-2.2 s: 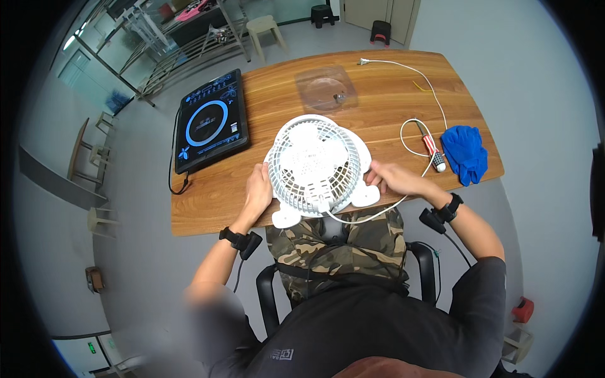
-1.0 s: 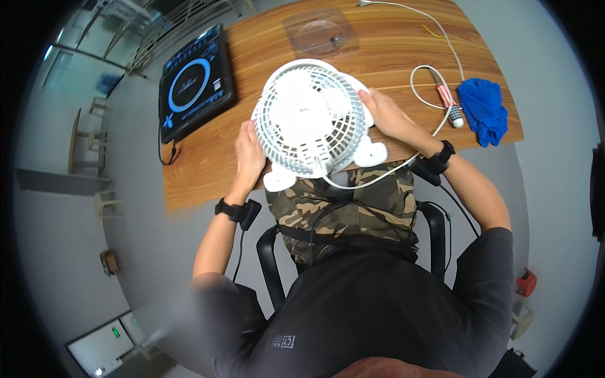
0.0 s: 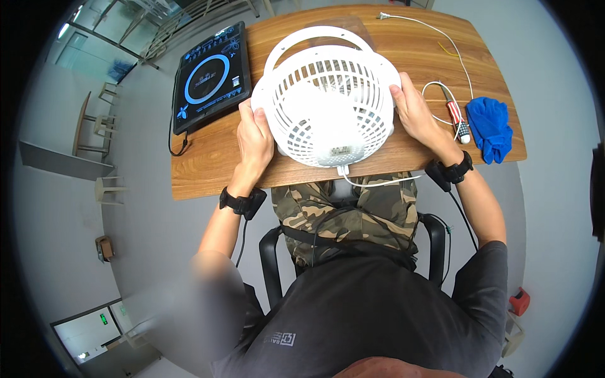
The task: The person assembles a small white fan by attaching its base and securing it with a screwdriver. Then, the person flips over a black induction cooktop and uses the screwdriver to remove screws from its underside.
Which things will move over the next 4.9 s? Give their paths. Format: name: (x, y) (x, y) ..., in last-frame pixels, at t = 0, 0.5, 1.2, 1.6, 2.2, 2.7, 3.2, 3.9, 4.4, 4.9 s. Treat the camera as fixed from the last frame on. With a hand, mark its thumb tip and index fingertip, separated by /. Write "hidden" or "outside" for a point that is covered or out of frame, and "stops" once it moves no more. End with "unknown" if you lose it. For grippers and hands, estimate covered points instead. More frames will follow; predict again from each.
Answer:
small white fan: (326, 104) (330, 109) (329, 123) (330, 122) (332, 121) (330, 99) (334, 104) (341, 109) (342, 111) (354, 118)
screwdriver with stars-and-stripes handle: (456, 115) (456, 115) (456, 115) (456, 115) (459, 113) (517, 102) (461, 109) (461, 90) (434, 80) (421, 46)
left hand: (259, 106)/(259, 101) (262, 115)/(257, 103) (262, 128)/(256, 113) (257, 134)/(250, 114) (268, 117)/(271, 100) (264, 82)/(278, 85) (268, 86)/(281, 93) (271, 95)/(281, 101) (275, 99)/(282, 105) (286, 98)/(294, 113)
right hand: (390, 85)/(389, 83) (394, 93)/(393, 89) (394, 108)/(393, 93) (472, 124)/(478, 123) (455, 125)/(464, 115) (512, 110)/(518, 98) (454, 125)/(460, 103) (451, 109)/(463, 85) (427, 101)/(440, 75) (412, 57)/(438, 38)

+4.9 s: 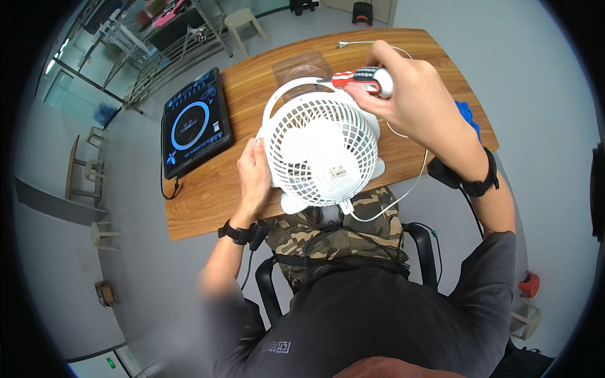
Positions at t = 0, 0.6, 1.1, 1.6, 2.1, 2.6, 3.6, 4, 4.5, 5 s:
small white fan: (321, 147) (316, 161) (312, 160) (312, 165) (314, 165) (316, 162) (312, 162) (314, 162) (321, 160) (319, 162)
screwdriver with stars-and-stripes handle: (354, 80) (373, 87) (403, 129) (392, 125) (384, 128) (384, 130) (384, 127) (376, 131) (374, 127) (369, 124)
right hand: (352, 89)/(372, 67) (369, 83)/(386, 77) (399, 129)/(413, 123) (383, 131)/(398, 119) (376, 136)/(390, 121) (380, 142)/(390, 126) (373, 129)/(389, 110) (375, 136)/(362, 121) (379, 132)/(389, 113) (371, 132)/(381, 115)

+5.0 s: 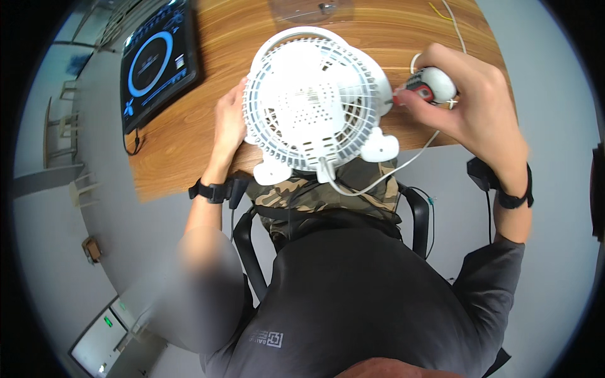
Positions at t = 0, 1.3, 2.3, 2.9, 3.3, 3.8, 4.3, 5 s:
screwdriver with stars-and-stripes handle: (418, 91) (433, 94) (445, 63) (428, 144) (425, 150) (422, 151) (416, 153) (453, 158)
right hand: (408, 95)/(430, 76) (434, 112)/(426, 89) (429, 66)/(441, 49) (414, 154)/(428, 132) (409, 162)/(425, 138) (408, 164)/(422, 134) (399, 170)/(410, 137) (442, 144)/(450, 142)

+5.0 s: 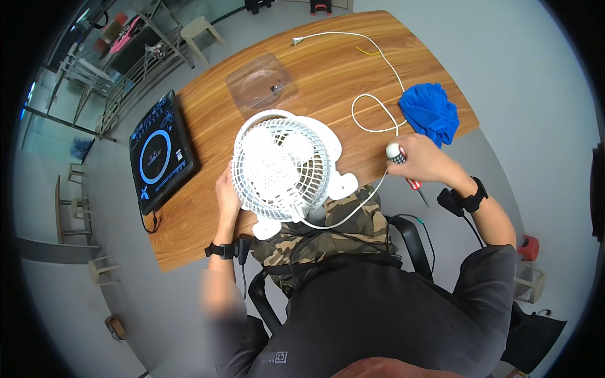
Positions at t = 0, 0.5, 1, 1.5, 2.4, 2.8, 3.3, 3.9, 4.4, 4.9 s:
small white fan: (283, 169) (282, 168) (281, 168) (285, 162) (346, 18) (355, 28) (359, 27) stops
screwdriver with stars-and-stripes handle: (407, 173) (396, 194) (392, 186) (405, 132) (423, 40) (426, 53) (427, 69) (439, 60) (438, 61) (447, 87)
clear plastic screw tray: (262, 84) (262, 84) (262, 84) (262, 84) (262, 84) (262, 84) (262, 84) (262, 84) (256, 92) (277, 73)
left hand: (232, 163)/(243, 166) (235, 166)/(243, 167) (227, 166)/(242, 165) (228, 165)/(248, 164) (296, 28)/(310, 33) (311, 33)/(324, 41) (320, 33)/(336, 42) (332, 40)/(340, 50) (265, 119)/(255, 108) (280, 89)/(283, 84)
right hand: (393, 166)/(401, 161) (390, 196)/(382, 179) (387, 188)/(391, 177) (396, 128)/(404, 118) (413, 32)/(416, 25) (413, 47)/(417, 40) (416, 64)/(417, 57) (429, 52)/(430, 44) (431, 44)/(439, 44) (450, 71)/(460, 72)

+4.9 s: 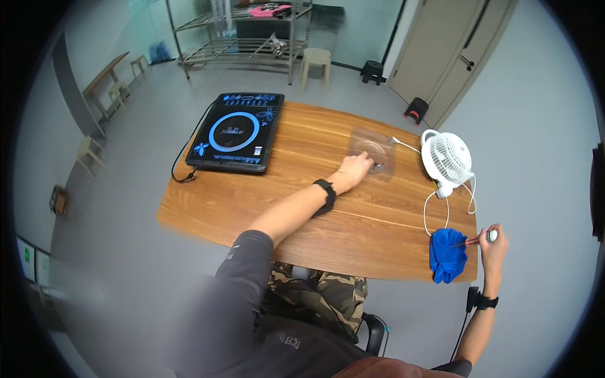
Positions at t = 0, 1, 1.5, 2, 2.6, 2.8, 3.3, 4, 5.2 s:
screwdriver with stars-and-stripes handle: (475, 240) (450, 232) (344, 189) (294, 166) (291, 172) (306, 187) (358, 258) (381, 272) (383, 279)
black induction cooktop: (236, 131) (236, 131) (240, 132) (246, 137) (245, 142) (256, 150) (296, 205) (324, 220) (327, 223)
left hand: (364, 167)/(367, 164) (258, 177)/(259, 168) (189, 153)/(187, 153) (202, 135)/(200, 141) (202, 134)/(200, 143) (208, 141)/(206, 151) (239, 191)/(236, 199) (268, 208)/(263, 216) (271, 211)/(265, 220)
right hand: (484, 229)/(490, 233) (446, 223)/(451, 227) (327, 168)/(336, 171) (280, 146)/(284, 154) (276, 154)/(278, 157) (289, 169)/(292, 171) (340, 236)/(345, 240) (367, 252)/(371, 256) (371, 257)/(376, 262)

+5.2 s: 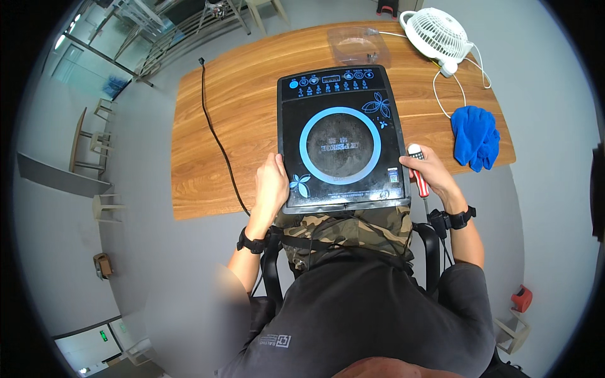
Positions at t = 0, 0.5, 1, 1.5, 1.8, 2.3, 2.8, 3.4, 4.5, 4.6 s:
screwdriver with stars-and-stripes handle: (421, 180) (421, 174) (441, 170) (407, 151) (333, 149) (300, 96) (379, 138) (372, 149) (362, 178) (361, 179)
black induction cooktop: (341, 141) (342, 137) (362, 129) (349, 126) (302, 124) (268, 131) (299, 142) (308, 148) stops
left hand: (279, 154)/(278, 165) (281, 157)/(280, 166) (310, 155)/(303, 164) (334, 71)/(329, 94) (290, 62)/(282, 86) (216, 103)/(234, 110) (241, 134)/(257, 139) (248, 137)/(245, 150) stops
right hand: (400, 159)/(407, 162) (399, 152)/(409, 158) (414, 139)/(425, 149) (361, 128)/(378, 128) (277, 133)/(299, 119) (253, 61)/(277, 75) (357, 109)/(363, 121) (354, 122)/(357, 132) (328, 159)/(344, 159) (327, 161)/(343, 159)

